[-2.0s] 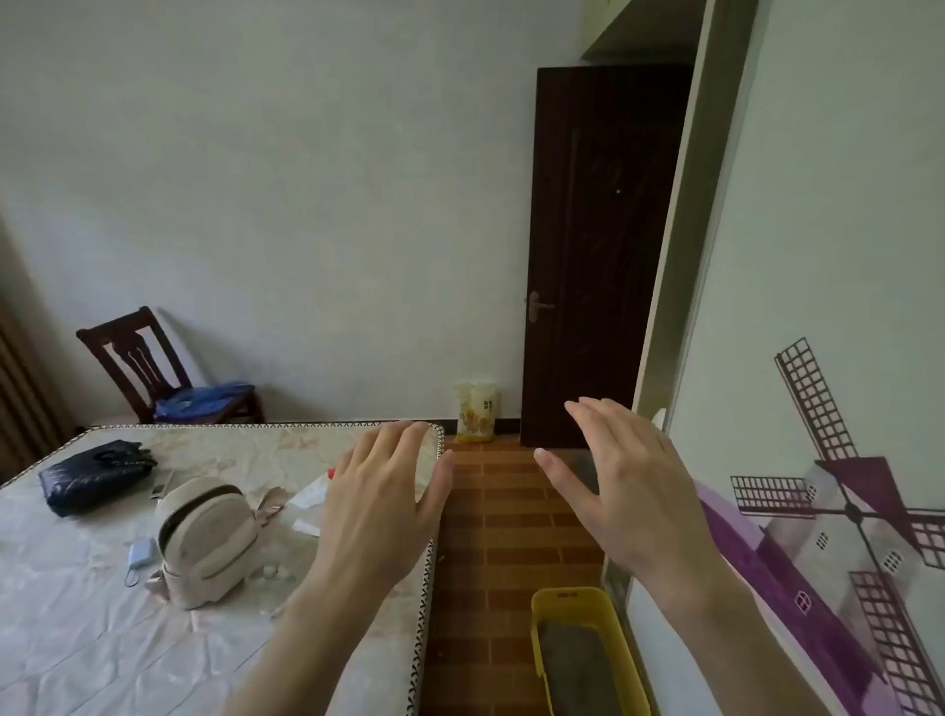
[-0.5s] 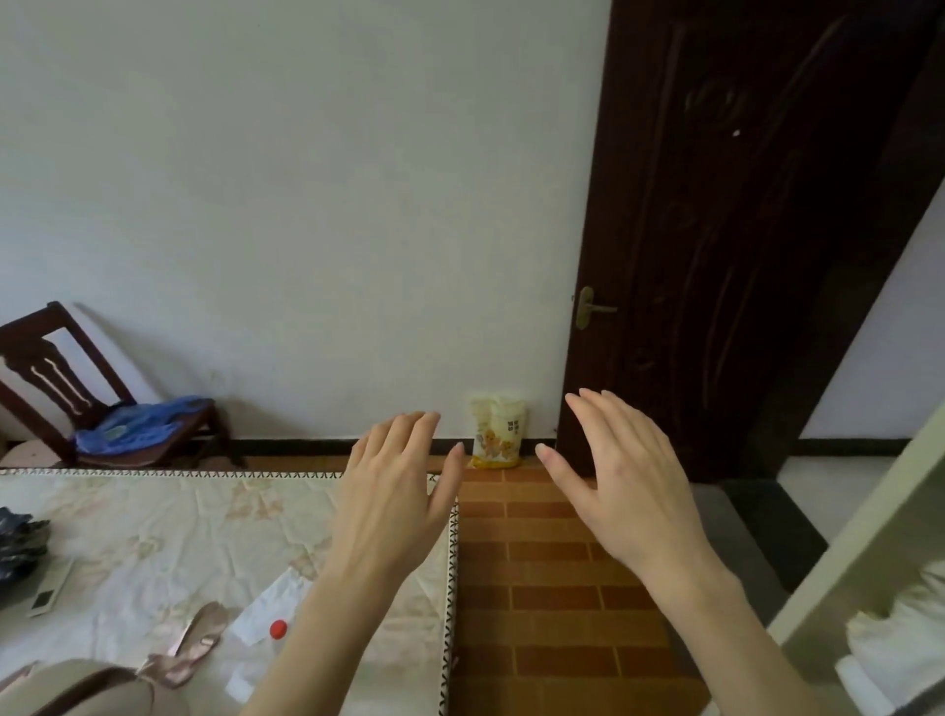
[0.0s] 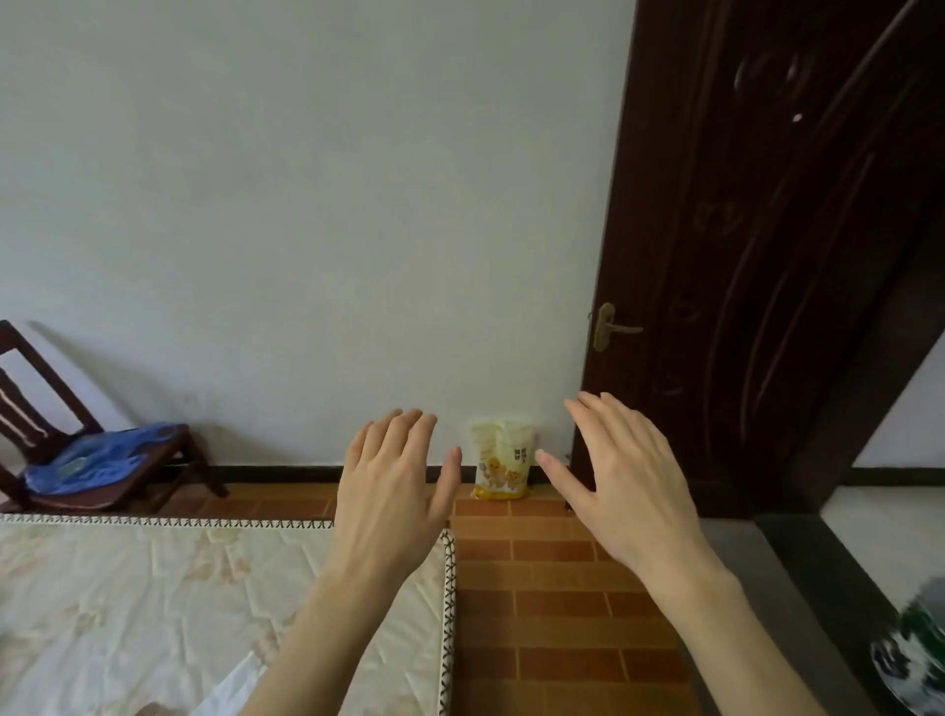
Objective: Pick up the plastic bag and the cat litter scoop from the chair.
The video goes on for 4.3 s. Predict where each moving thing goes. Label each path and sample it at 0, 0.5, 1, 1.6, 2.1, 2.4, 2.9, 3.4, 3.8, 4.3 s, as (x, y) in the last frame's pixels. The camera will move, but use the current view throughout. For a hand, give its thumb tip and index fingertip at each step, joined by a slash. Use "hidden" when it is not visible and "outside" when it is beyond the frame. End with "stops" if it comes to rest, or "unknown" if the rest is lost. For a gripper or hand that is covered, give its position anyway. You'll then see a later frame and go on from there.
left hand: (449, 452)/(427, 426) (471, 317)/(451, 310) (433, 266)/(414, 266) (362, 246)/(344, 248) (300, 256)/(281, 259) (261, 264)/(242, 271) (168, 291)/(150, 295) (105, 317)/(88, 325) (70, 338)/(56, 347) (84, 405)/(72, 413)
right hand: (544, 455)/(572, 403) (524, 316)/(535, 297) (465, 256)/(468, 245) (384, 239)/(381, 231) (323, 240)/(313, 240) (282, 248)/(268, 250) (190, 270)/(182, 271) (121, 301)/(116, 296) (85, 322)/(78, 320) (97, 392)/(92, 389)

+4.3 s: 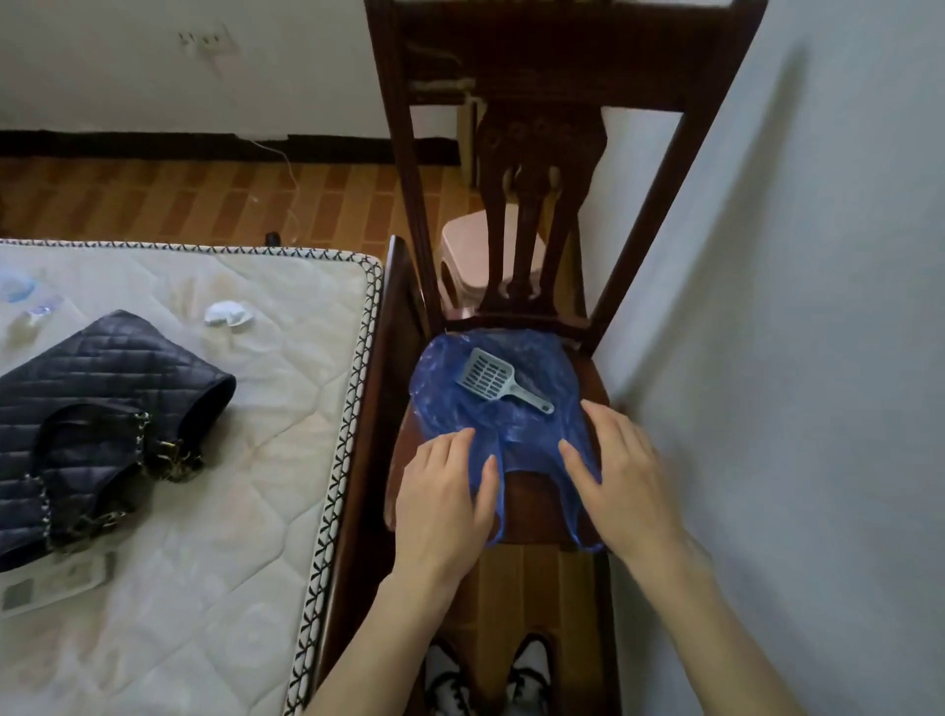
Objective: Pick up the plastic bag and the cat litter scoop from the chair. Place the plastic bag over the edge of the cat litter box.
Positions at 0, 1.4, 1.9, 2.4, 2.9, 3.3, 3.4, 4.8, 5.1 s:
blue plastic bag: (499, 410) (486, 418) (489, 422) (480, 424) (490, 416) (453, 426) (421, 430) outside hidden
pale green slotted litter scoop: (498, 381) (498, 381) (498, 381) (493, 374) (516, 348) (527, 319) (488, 327) outside hidden
left hand: (492, 459)/(474, 433) (517, 501)/(505, 511) (505, 510)/(502, 506) (488, 493)/(474, 495) (469, 451)/(454, 462) (392, 414)/(379, 435) (359, 419)/(340, 444) unknown
right hand: (567, 443)/(585, 405) (531, 500)/(536, 482) (536, 419)/(540, 410) (512, 406)/(519, 396) (538, 381)/(541, 376) (538, 373)/(548, 368) (504, 376)/(511, 385) outside unknown

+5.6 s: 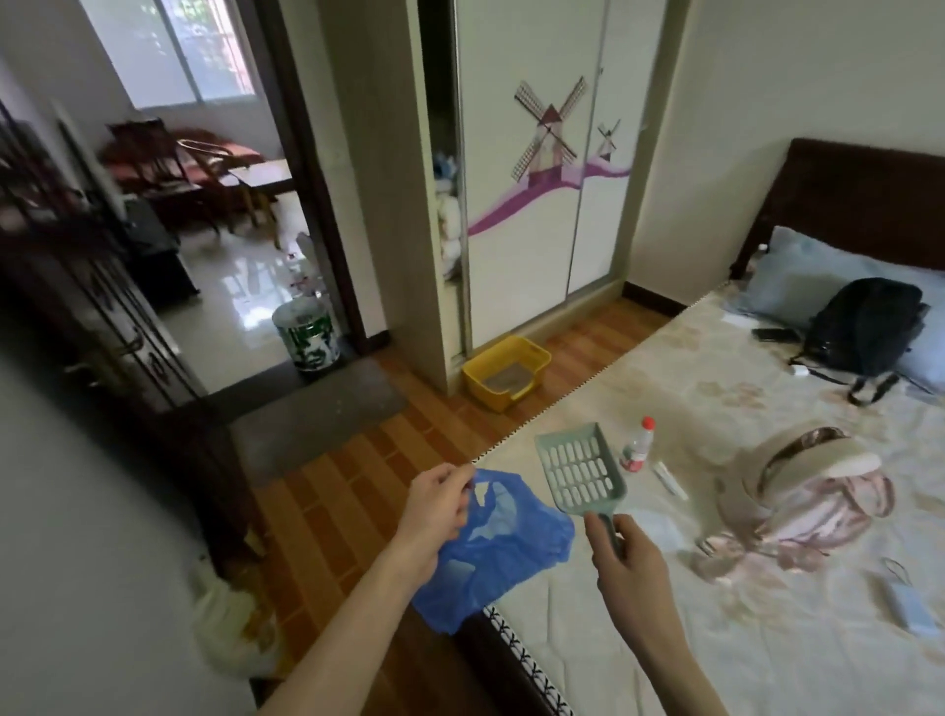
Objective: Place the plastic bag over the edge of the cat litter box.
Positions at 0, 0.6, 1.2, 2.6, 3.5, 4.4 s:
blue plastic bag: (495, 546) (376, 382) (316, 293) (427, 278) (480, 334) (484, 366)
pale green slotted litter scoop: (583, 477) (436, 335) (371, 252) (482, 262) (509, 322) (509, 360)
left hand: (472, 469)/(473, 490) (360, 338)/(355, 350) (304, 257)/(303, 265) (438, 263)/(432, 265) (490, 333)/(482, 329) (482, 361)/(483, 365)
right hand: (591, 520)/(595, 553) (438, 357)/(436, 368) (372, 266)/(369, 271) (473, 267)/(469, 273) (501, 328)/(500, 331) (502, 364)/(500, 366)

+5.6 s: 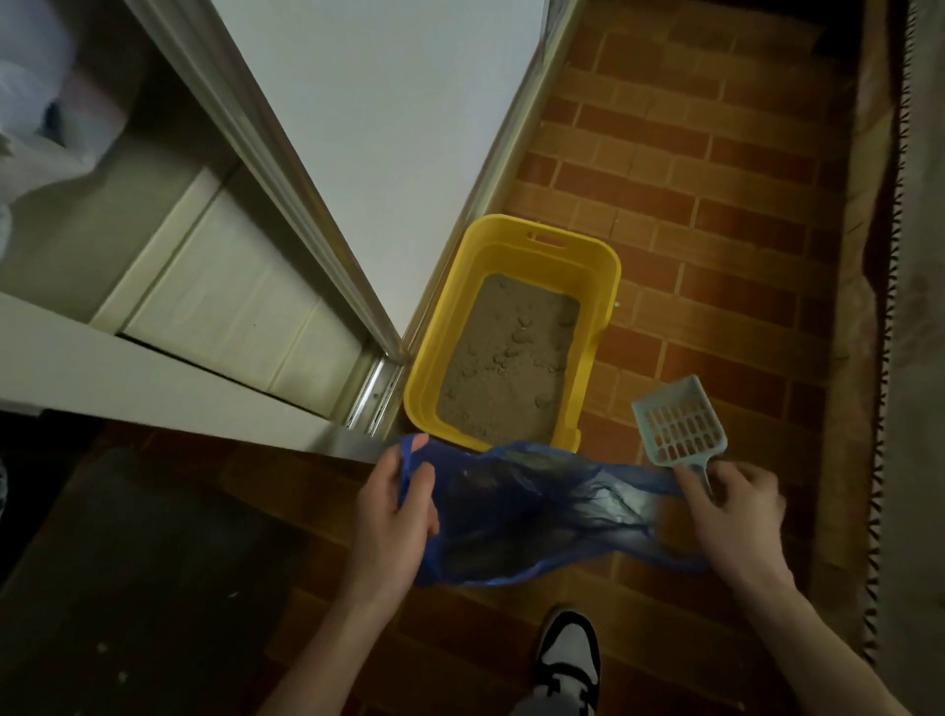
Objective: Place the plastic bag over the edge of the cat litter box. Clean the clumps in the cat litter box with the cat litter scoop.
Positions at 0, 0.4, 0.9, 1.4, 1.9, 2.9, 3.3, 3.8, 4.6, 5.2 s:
blue plastic bag: (529, 512) (517, 542) (494, 539) (499, 540) (489, 542) (495, 528) (493, 525) (490, 528) (498, 558) (475, 539)
pale green slotted litter scoop: (682, 430) (588, 363) (558, 385) (547, 390) (544, 399) (548, 391) (552, 382) (565, 391) (505, 494) (530, 464)
left hand: (431, 464)/(442, 451) (434, 424)/(449, 409) (457, 425)/(474, 422) (448, 433)/(459, 417) (443, 418)/(462, 417) (454, 398)/(472, 395) (468, 393)/(483, 387) (485, 392)/(501, 386) (473, 396)/(489, 384) (472, 396)/(491, 391)
right hand: (677, 474)/(684, 482) (596, 393)/(601, 394) (570, 388)/(584, 393) (563, 386)/(570, 387) (562, 393)/(568, 398) (566, 405)/(567, 425) (571, 398)/(569, 418) (583, 408)/(581, 427) (529, 508)/(540, 513) (558, 483)/(561, 483)

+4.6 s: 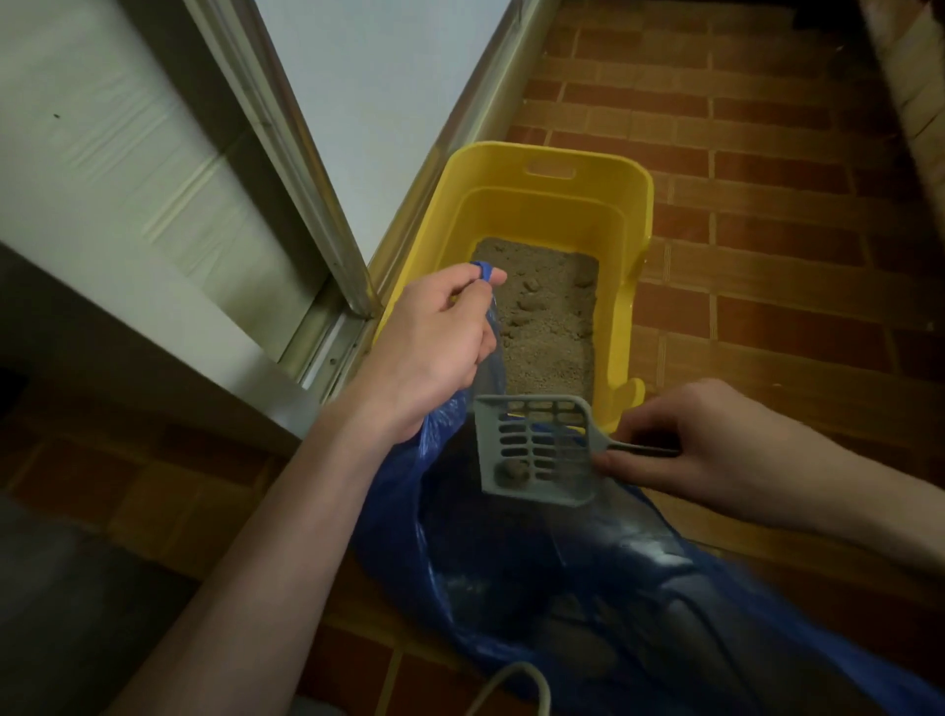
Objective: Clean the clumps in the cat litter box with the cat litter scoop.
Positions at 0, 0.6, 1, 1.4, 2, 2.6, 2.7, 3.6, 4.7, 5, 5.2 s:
blue plastic bag: (546, 576) (499, 543) (491, 495) (479, 471) (480, 467) (477, 469) (481, 470) (524, 519) (536, 546) (514, 532) (506, 538)
pale green slotted litter scoop: (546, 449) (584, 386) (599, 299) (553, 287) (535, 310) (509, 307) (511, 295) (658, 313) (602, 410) (611, 328) (577, 339)
left hand: (474, 282)/(500, 271) (474, 287)/(503, 284) (460, 282)/(486, 302) (446, 277)/(476, 295) (447, 283)/(476, 300) (432, 283)/(463, 297) (435, 285)/(465, 297) (519, 278)/(550, 285) (508, 275)/(541, 275) (464, 303)/(488, 278) (434, 335)/(464, 314)
right hand: (596, 462)/(613, 479) (645, 404)/(643, 417) (624, 314)/(647, 344) (570, 296)/(587, 310) (550, 316)/(567, 336) (529, 316)/(531, 336) (531, 309)/(532, 331) (714, 332)/(705, 373) (666, 448)/(665, 449) (641, 350)/(664, 377) (598, 341)/(627, 361)

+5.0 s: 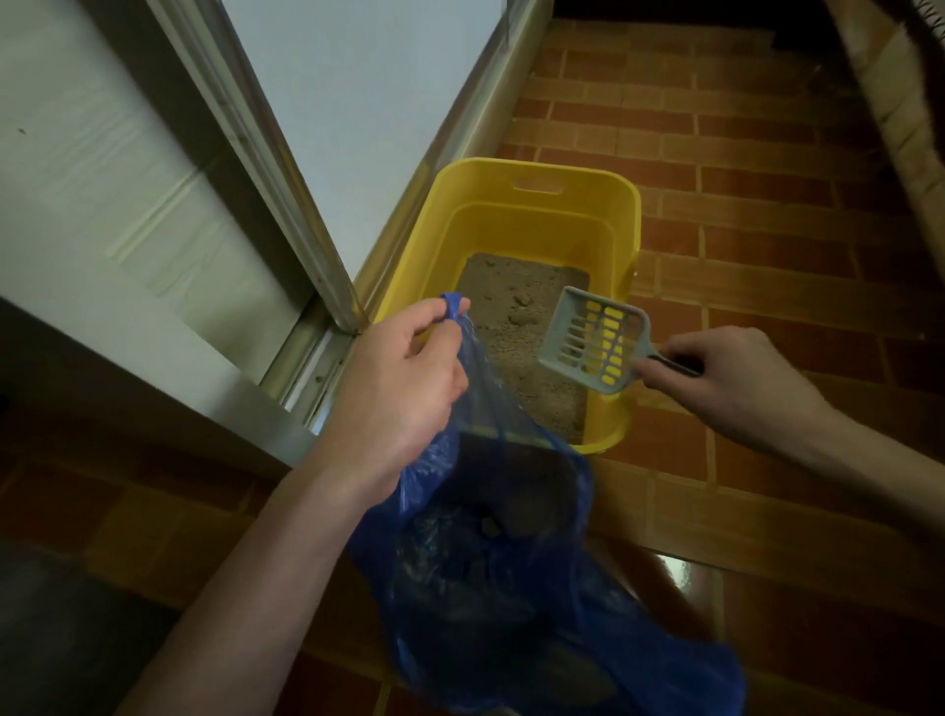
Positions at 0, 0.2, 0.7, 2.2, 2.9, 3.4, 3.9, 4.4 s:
blue plastic bag: (502, 558) (492, 565) (488, 552) (483, 546) (516, 584) (526, 588) (549, 603) (573, 622)
pale green slotted litter scoop: (601, 343) (568, 354) (549, 362) (474, 325) (546, 332) (571, 353) (607, 414) (643, 436)
left hand: (448, 319)/(472, 292) (416, 352)/(447, 329) (364, 381)/(377, 348) (381, 351)/(405, 331) (407, 338)/(436, 331) (421, 340)/(450, 334) (449, 340)/(478, 335) (509, 330)/(540, 318)
right hand: (632, 364)/(656, 391) (588, 356)/(619, 376) (567, 362)/(590, 377) (501, 335)/(508, 360) (584, 341)/(592, 372) (612, 363)/(622, 397) (665, 439)/(675, 480) (719, 473)/(716, 510)

